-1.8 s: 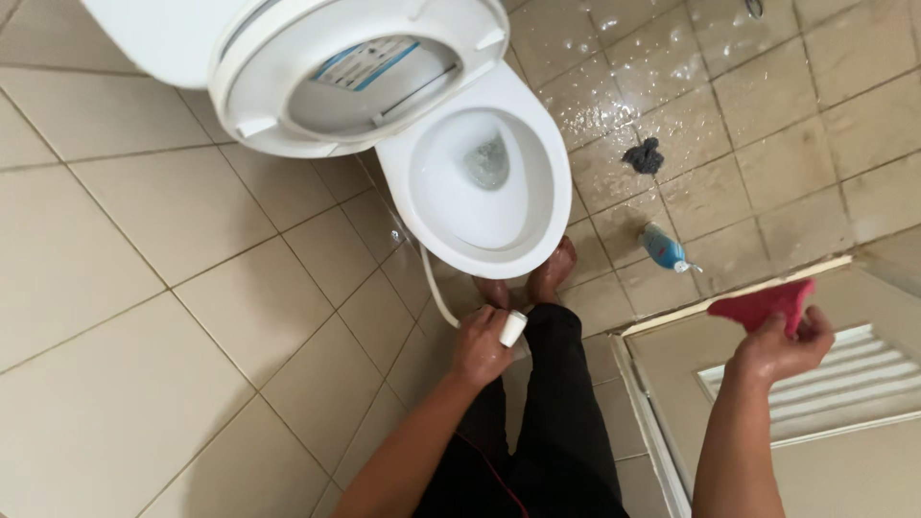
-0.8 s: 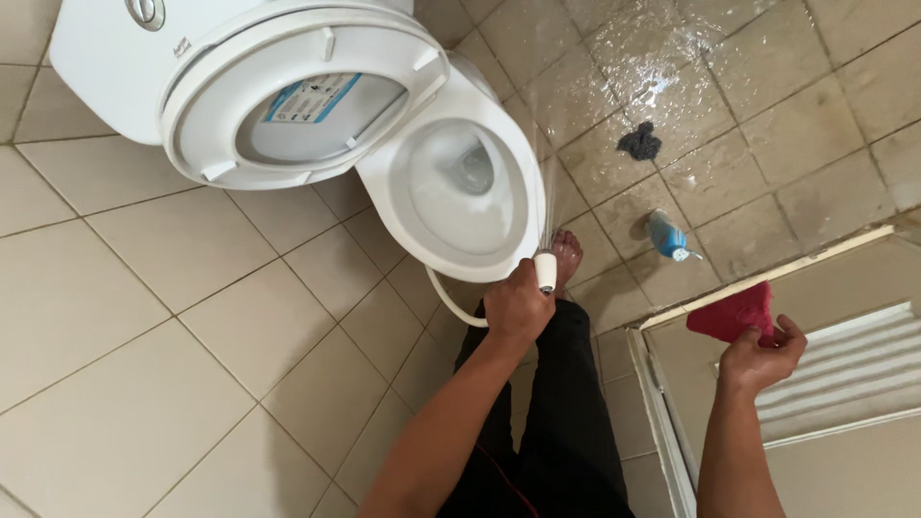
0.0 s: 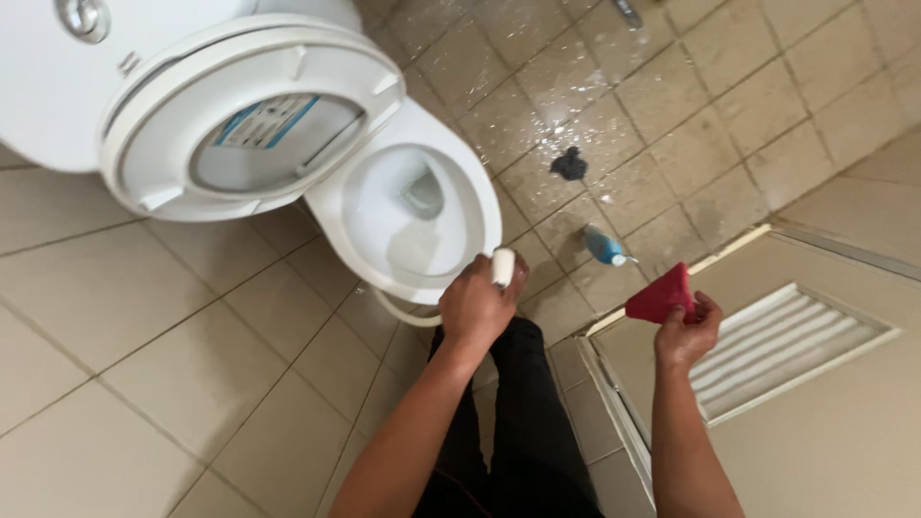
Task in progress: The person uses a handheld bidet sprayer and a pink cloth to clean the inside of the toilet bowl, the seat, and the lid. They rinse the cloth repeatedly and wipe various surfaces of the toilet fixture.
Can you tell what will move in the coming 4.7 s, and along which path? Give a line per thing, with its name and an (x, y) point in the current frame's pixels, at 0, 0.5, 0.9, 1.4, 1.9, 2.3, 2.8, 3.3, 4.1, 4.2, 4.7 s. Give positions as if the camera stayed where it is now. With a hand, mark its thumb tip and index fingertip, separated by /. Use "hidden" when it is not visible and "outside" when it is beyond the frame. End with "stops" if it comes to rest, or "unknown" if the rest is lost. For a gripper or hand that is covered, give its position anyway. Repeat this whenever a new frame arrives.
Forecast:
white handheld bidet sprayer: (502, 268) (472, 319) (445, 323) (409, 296) (459, 325) (435, 336) (380, 318) (343, 349) (219, 382) (230, 374) (200, 369)
pink cloth: (663, 296) (650, 313) (631, 316) (610, 315) (611, 313) (610, 306) (608, 294) (556, 259) (486, 258) (462, 261) (458, 276)
left hand: (514, 275)/(491, 274) (472, 309)/(455, 311) (460, 307)/(444, 311) (442, 278)/(426, 286) (477, 322)/(462, 302) (438, 341)/(432, 329) (396, 323)/(382, 317) (388, 324)/(378, 323) (316, 338)/(304, 334) (324, 338)/(313, 334) (297, 338)/(275, 330)
right hand: (681, 306)/(697, 295) (666, 323)/(682, 313) (646, 323)/(661, 313) (626, 322)/(639, 313) (625, 320)/(639, 310) (625, 316)/(641, 304) (624, 308)/(640, 294) (572, 271)/(571, 257) (499, 270)/(504, 247) (477, 273)/(481, 248) (472, 285)/(476, 262)

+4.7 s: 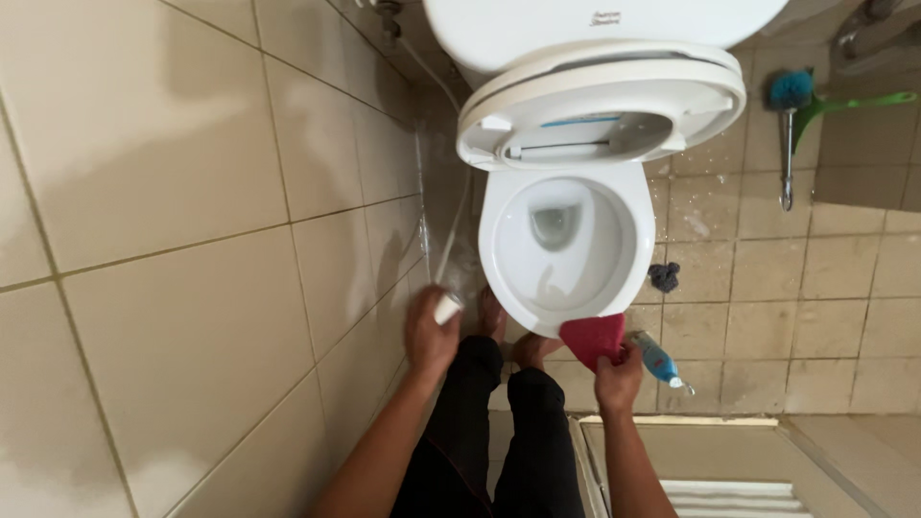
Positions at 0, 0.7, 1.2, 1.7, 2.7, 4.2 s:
white handheld bidet sprayer: (448, 308) outside outside outside outside outside
pink cloth: (594, 340) (494, 280) (496, 268) (515, 272) (702, 353) outside
left hand: (458, 308)/(442, 288) outside (331, 12)/outside (348, 11)/outside (652, 428)/(656, 366) outside
right hand: (605, 357)/(618, 339) (510, 299)/(509, 277) (517, 287)/(516, 269) (528, 293)/(530, 272) (714, 384)/(725, 360) outside

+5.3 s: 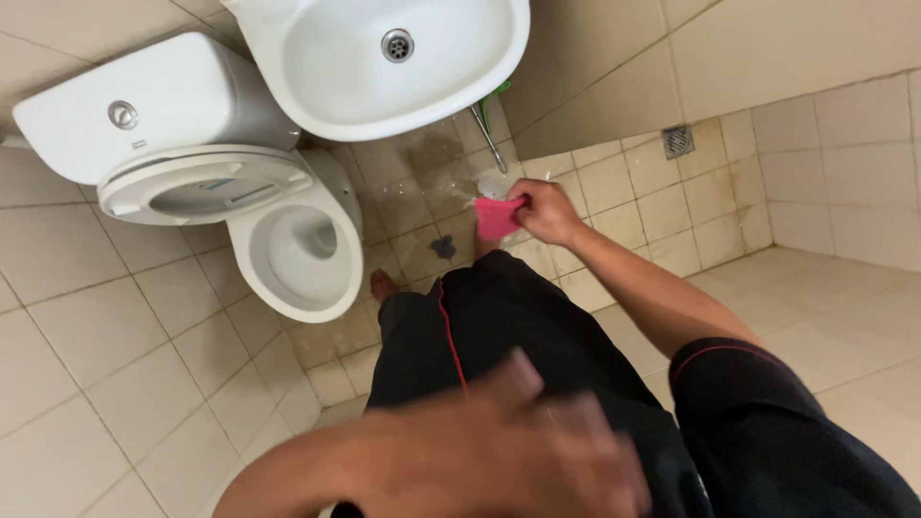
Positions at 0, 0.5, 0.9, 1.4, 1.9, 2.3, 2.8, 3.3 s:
pink cloth: (498, 217) (549, 219) (552, 226) (532, 208) (498, 175) (437, 164) (399, 143) (364, 110)
left hand: (535, 489)/(583, 404) (716, 448)/(719, 365) (590, 459)/(612, 393) outside/(563, 489) (443, 286)/(434, 220) (430, 181)/(418, 150) (406, 166)/(389, 156) (377, 130)/(358, 126)
right hand: (523, 212)/(514, 201) (567, 220)/(563, 209) (568, 223)/(565, 213) (551, 208)/(545, 199) (518, 174)/(510, 166) (468, 148)/(450, 142) outside outside

